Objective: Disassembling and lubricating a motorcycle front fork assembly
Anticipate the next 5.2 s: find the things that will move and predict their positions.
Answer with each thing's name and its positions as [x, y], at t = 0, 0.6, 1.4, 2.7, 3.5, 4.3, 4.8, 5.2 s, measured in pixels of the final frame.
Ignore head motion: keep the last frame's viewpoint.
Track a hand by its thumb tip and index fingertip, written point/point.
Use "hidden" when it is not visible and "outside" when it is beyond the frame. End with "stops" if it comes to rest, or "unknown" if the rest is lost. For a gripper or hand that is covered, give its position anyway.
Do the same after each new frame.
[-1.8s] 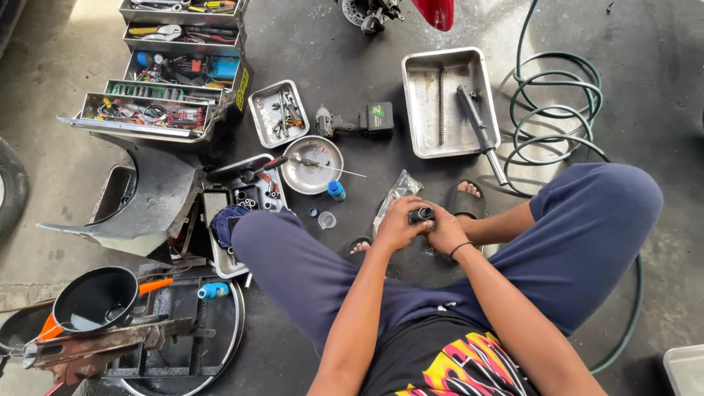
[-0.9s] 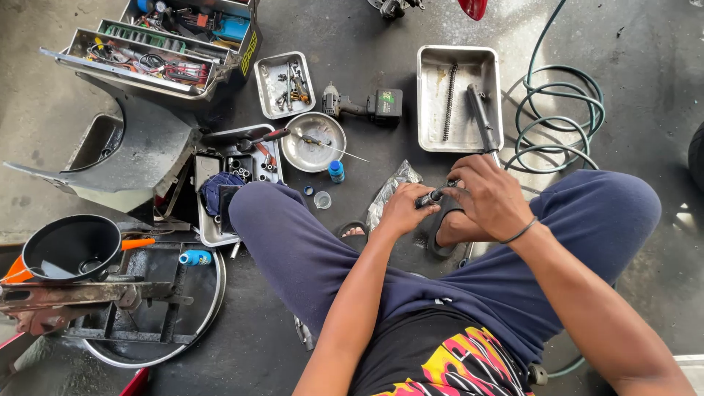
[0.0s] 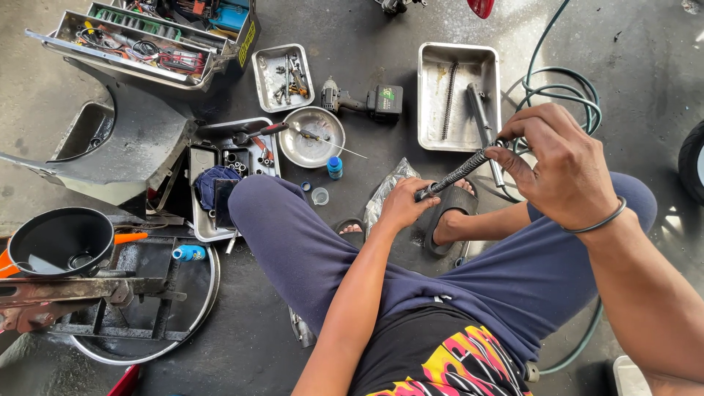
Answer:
long steel coil spring: [462, 171] [466, 164] [470, 160] [475, 159] stops
right hand: [490, 148]/[507, 137] [495, 134]/[515, 125] [507, 125]/[525, 115] [520, 119]/[541, 106] [503, 119]/[525, 107] stops

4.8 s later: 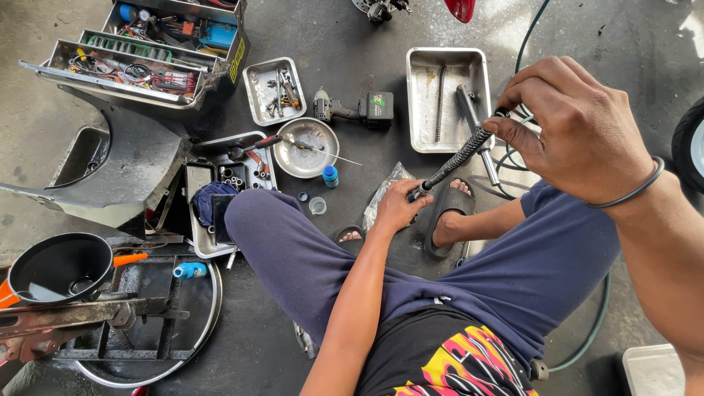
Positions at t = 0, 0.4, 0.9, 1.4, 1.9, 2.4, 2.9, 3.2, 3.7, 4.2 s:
black and chrome fork leg: [415, 195] [415, 194] [415, 195] [415, 195] [415, 195] [418, 191] [420, 199] [421, 194] [412, 202] [413, 210]
long steel coil spring: [462, 155] [462, 155] [461, 155] [461, 155] [461, 153] [504, 95] [450, 98] [437, 102] stops
left hand: [431, 199]/[427, 184] [431, 198]/[427, 184] [430, 199]/[427, 184] [430, 198]/[427, 184] [430, 197]/[427, 183] [431, 197]/[426, 182] [435, 205]/[433, 188] [435, 198]/[433, 183] [427, 207]/[425, 192] [426, 215]/[422, 200]
right hand: [487, 119]/[509, 106] [488, 118]/[508, 106] [484, 118]/[506, 105] [483, 117]/[507, 103] [484, 115]/[509, 102] [562, 38]/[584, 36] [460, 82]/[469, 79] [524, 91]/[535, 95] [618, 115]/[633, 117] [563, 125]/[583, 105]

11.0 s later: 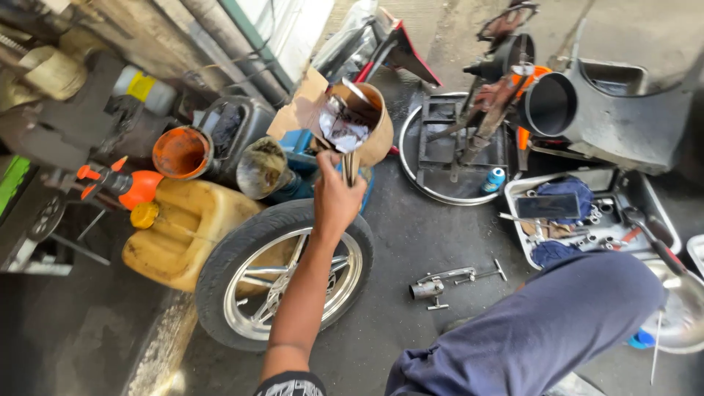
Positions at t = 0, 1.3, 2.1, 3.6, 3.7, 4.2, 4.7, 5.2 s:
tan long-handled pot stuffed with cardboard: [354, 123] outside outside stops
left hand: [356, 179]/[337, 161] outside outside outside outside outside outside outside

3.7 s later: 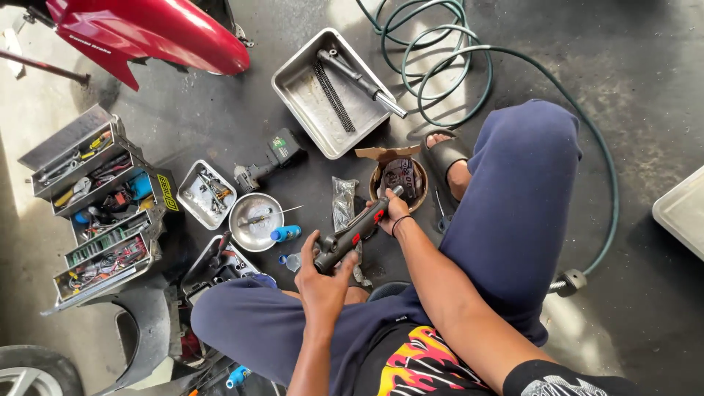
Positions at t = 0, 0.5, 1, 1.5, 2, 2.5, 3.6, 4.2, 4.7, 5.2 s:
black and chrome fork leg: [354, 233] [368, 234] [371, 239] [370, 233] [370, 228] [368, 232] [368, 233] [364, 233] [363, 221] [371, 234]
left hand: [353, 257]/[322, 234] [362, 269]/[355, 245] [360, 285]/[363, 259] [362, 273]/[367, 246] [361, 266]/[369, 238] [358, 276]/[368, 253] [358, 272]/[368, 247] [344, 274]/[351, 244] [351, 265]/[358, 235] [358, 278]/[366, 255]

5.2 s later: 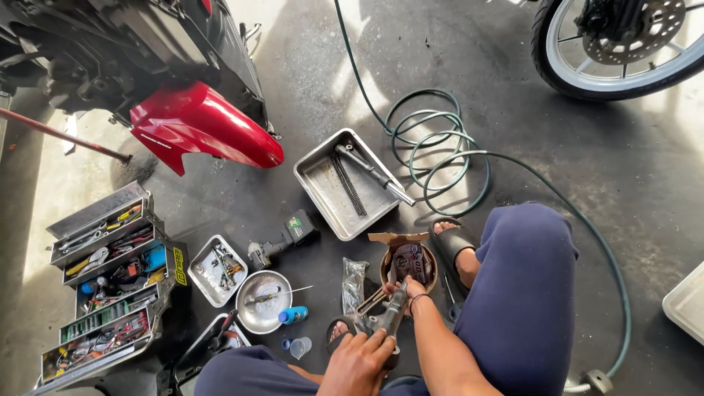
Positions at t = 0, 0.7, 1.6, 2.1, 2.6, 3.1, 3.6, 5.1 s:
left hand: [384, 365]/[393, 339] [392, 366]/[397, 334] [393, 369]/[398, 337] [392, 360]/[399, 334] [395, 365]/[402, 340] [398, 370]/[404, 350] [398, 374]/[406, 353] [398, 370]/[406, 343]

